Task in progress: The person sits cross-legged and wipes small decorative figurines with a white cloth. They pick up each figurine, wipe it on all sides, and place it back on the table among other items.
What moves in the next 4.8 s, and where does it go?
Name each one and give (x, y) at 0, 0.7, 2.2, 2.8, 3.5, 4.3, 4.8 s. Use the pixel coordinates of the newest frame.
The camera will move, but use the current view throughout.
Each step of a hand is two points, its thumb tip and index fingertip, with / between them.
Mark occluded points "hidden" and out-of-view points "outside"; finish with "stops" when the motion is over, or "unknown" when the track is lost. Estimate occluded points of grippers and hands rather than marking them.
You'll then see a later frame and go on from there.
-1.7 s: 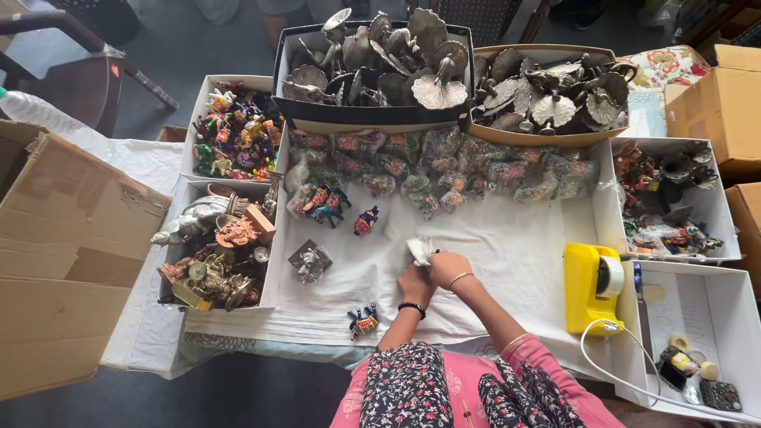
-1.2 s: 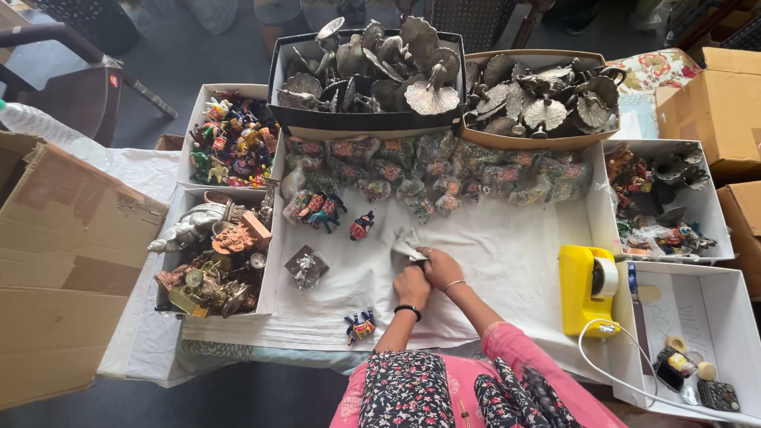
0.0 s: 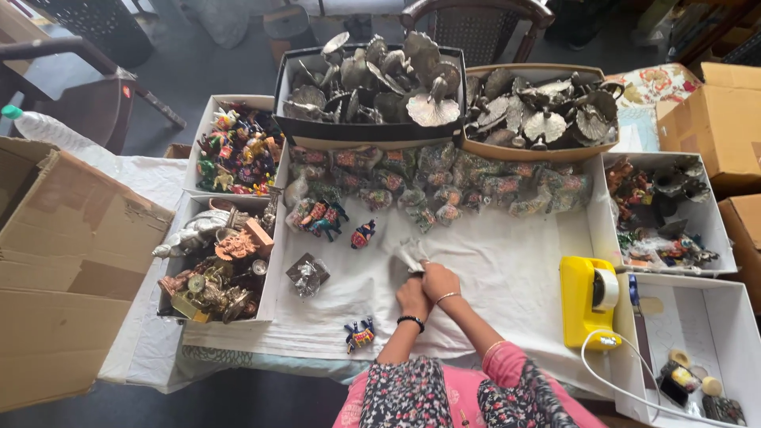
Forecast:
white wiping cloth: (410, 256) (406, 244) (416, 249) (419, 256) (417, 259) (421, 271) (419, 267)
black painted figurine: hidden hidden hidden hidden (426, 277) (434, 291) (426, 284)
left hand: (428, 284)/(426, 289) (441, 278)/(422, 276) (441, 277)/(426, 264) (433, 278)/(420, 273) (430, 282)/(426, 284) (436, 293)/(429, 289) (434, 296)/(421, 291)
right hand: (428, 273)/(423, 263) (415, 265)/(421, 264) (427, 267)/(426, 265) (434, 273)/(428, 268) (435, 276)/(424, 263) (445, 292)/(430, 275) (438, 283)/(426, 272)

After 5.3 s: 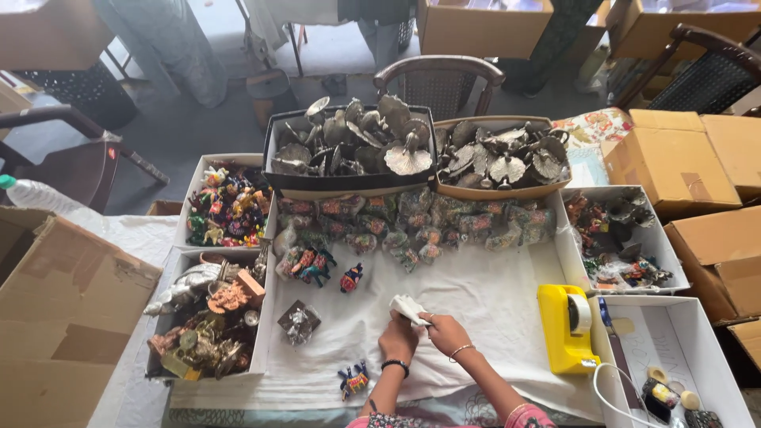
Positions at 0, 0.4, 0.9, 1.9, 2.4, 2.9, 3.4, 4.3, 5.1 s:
white wiping cloth: (409, 309) (398, 303) (400, 305) (400, 304) (403, 300) (410, 295) (415, 307) (429, 319) (465, 266)
black painted figurine: (417, 327) (412, 319) (412, 326) (411, 326) (419, 318) (416, 319) (422, 325) (417, 311) (418, 308)
left hand: (421, 327)/(398, 316) (410, 323)/(407, 328) (418, 327)/(408, 327) (415, 322)/(400, 321) (415, 318)/(400, 312) (416, 309)/(411, 312) (425, 314)/(409, 307) (421, 313)/(410, 301) (402, 308)/(413, 300)
right hand: (431, 327)/(417, 316) (420, 317)/(408, 296) (422, 323)/(409, 302) (418, 321)/(408, 311) (422, 314)/(411, 297) (424, 319)/(415, 298) (432, 326)/(422, 319) (437, 334)/(445, 337) (471, 274)/(478, 266)

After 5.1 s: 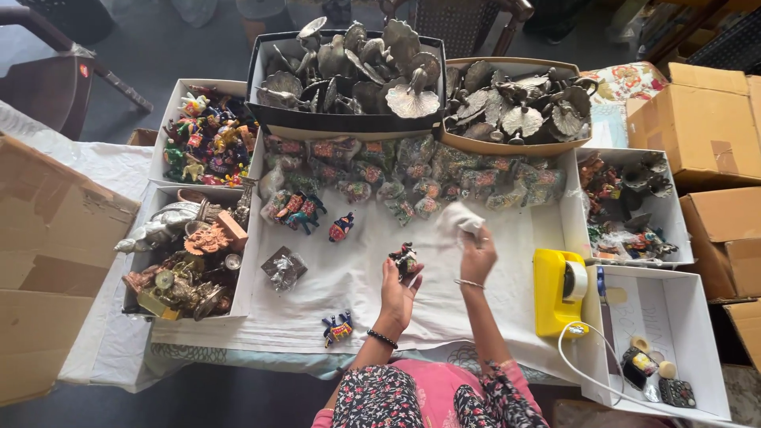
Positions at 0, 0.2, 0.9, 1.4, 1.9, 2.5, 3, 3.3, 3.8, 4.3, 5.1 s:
white wiping cloth: (458, 222) (412, 248) (411, 236) (418, 244) (431, 293) (425, 286) (426, 291) (445, 282) (452, 280) (448, 274) (451, 281)
black painted figurine: (404, 262) (402, 264) (404, 264) (409, 260) (423, 278) (423, 272) (431, 271) (457, 268) (460, 268) (441, 271) (464, 277)
purple and red elephant figurine: (341, 226) (341, 226) (341, 226) (341, 226) (341, 226) (341, 226) (341, 226) (340, 226) (394, 315) stops
left hand: (389, 261)/(400, 254) (396, 257)/(409, 249) (394, 259)/(402, 252) (407, 262)/(416, 254) (407, 273)/(421, 266) (414, 288)/(423, 258) (417, 271)/(405, 251) (342, 235)/(333, 219) (417, 276)/(411, 274) (447, 265)/(445, 256) (403, 328)/(405, 316)
right hand: (463, 231)/(472, 223) (429, 273)/(438, 254) (424, 258)/(421, 249) (420, 252)/(415, 238) (438, 250)/(427, 260) (435, 249)/(421, 262) (439, 249)/(429, 262) (468, 249)/(458, 257) (474, 253)/(461, 260) (463, 246)/(444, 257) (477, 258)/(470, 262)

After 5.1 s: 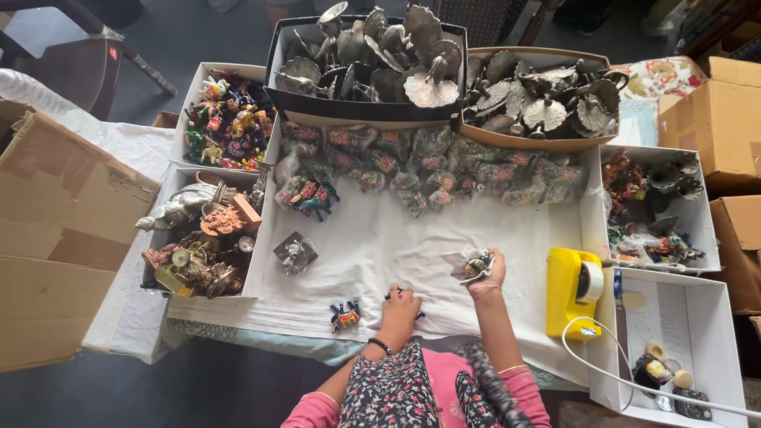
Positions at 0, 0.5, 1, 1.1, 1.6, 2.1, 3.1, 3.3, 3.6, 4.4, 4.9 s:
white wiping cloth: (465, 269) (467, 270) (470, 269) (471, 270) (470, 270) (451, 244) (443, 221) (436, 228) (435, 230) (433, 252) (433, 231)
black painted figurine: (478, 265) (481, 269) (483, 268) (483, 269) (482, 268) (430, 250) (426, 246) (422, 257) (421, 254) (421, 249) (426, 262)
purple and red elephant figurine: (403, 304) (380, 243) (340, 205) stops
left hand: (414, 313)/(416, 301) (389, 254)/(387, 235) (330, 220)/(349, 208) (328, 221)/(349, 209) (351, 216)/(355, 202) (419, 236)/(425, 235) (415, 230)/(432, 227) (411, 234)/(438, 232) (414, 235)/(435, 237) (413, 231)/(429, 237) (408, 236)/(441, 239)
right hand: (493, 246)/(486, 250) (502, 249)/(492, 252) (505, 248)/(495, 252) (506, 248)/(495, 252) (504, 247)/(493, 251) (459, 240)/(465, 228) (444, 246)/(440, 235) (422, 264)/(414, 257) (423, 264)/(416, 256) (446, 256)/(440, 242) (436, 259)/(428, 244)

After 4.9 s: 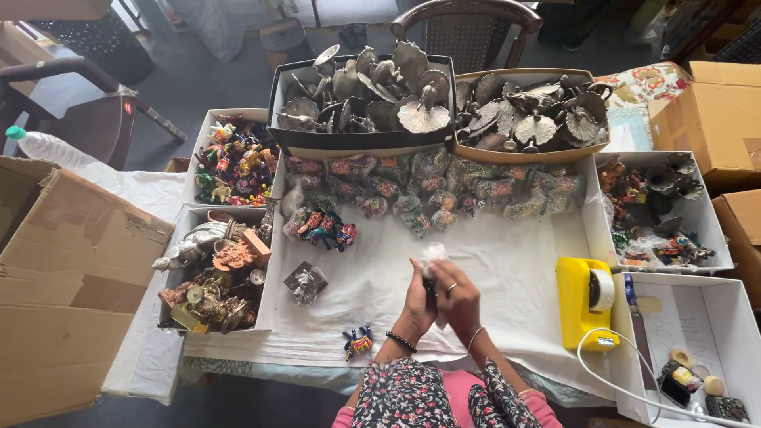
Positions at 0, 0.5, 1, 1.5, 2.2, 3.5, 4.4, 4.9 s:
white wiping cloth: (433, 254) (431, 254) (432, 256) (442, 254) (441, 294) (438, 273) (448, 308) (447, 302)
black painted figurine: (429, 285) (422, 278) (425, 278) (426, 270) (425, 268) (427, 270) (398, 269) (381, 252)
left hand: (410, 261)/(443, 261) (404, 255)/(430, 258) (414, 261)/(432, 259) (410, 259)/(428, 250) (411, 259)/(424, 249) (411, 260)/(427, 252) (392, 259)/(398, 247) (387, 266)/(384, 235)
right hand: (438, 282)/(429, 268) (443, 280)/(435, 266) (438, 283)/(427, 269) (447, 273)/(443, 260) (450, 276)/(444, 262) (448, 274)/(438, 262) (466, 293)/(458, 285) (464, 287)/(459, 280)

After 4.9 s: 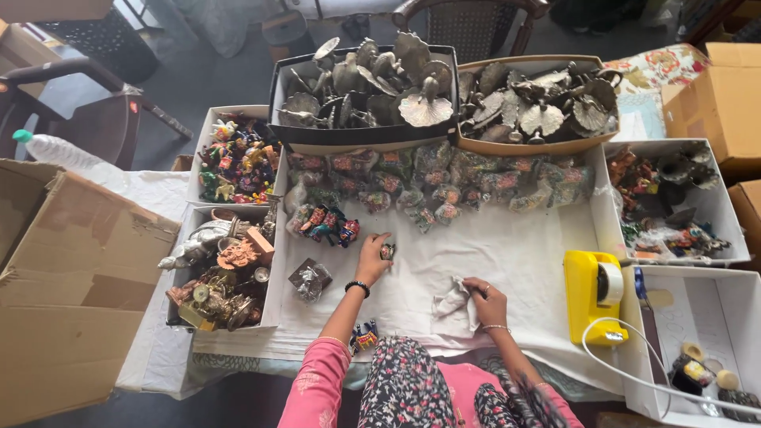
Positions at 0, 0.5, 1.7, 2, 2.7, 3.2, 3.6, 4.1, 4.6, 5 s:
white wiping cloth: (453, 302) (472, 294) (464, 275) (443, 273) (440, 276) (467, 286) (438, 298) (454, 307) (458, 297) (468, 299)
black painted figurine: (386, 251) (416, 280) (402, 282) (430, 284) (428, 280) (419, 260) (450, 269) (451, 280) (453, 286) (461, 288)
left hand: (392, 264)/(389, 233) (412, 268)/(418, 256) (392, 271)/(405, 263) (420, 269)/(437, 264) (420, 261)/(440, 256) (414, 240)/(434, 248) (415, 251)/(466, 264) (449, 285)/(467, 264) (452, 279)/(470, 266) (473, 285)/(479, 272)
right hand: (470, 287)/(465, 280) (491, 282)/(490, 274) (480, 273)/(479, 265) (448, 278)/(440, 267) (443, 281)/(437, 273) (479, 272)/(479, 260) (443, 286)/(436, 275) (459, 281)/(459, 274) (464, 287)/(465, 280) (472, 287)/(491, 272)

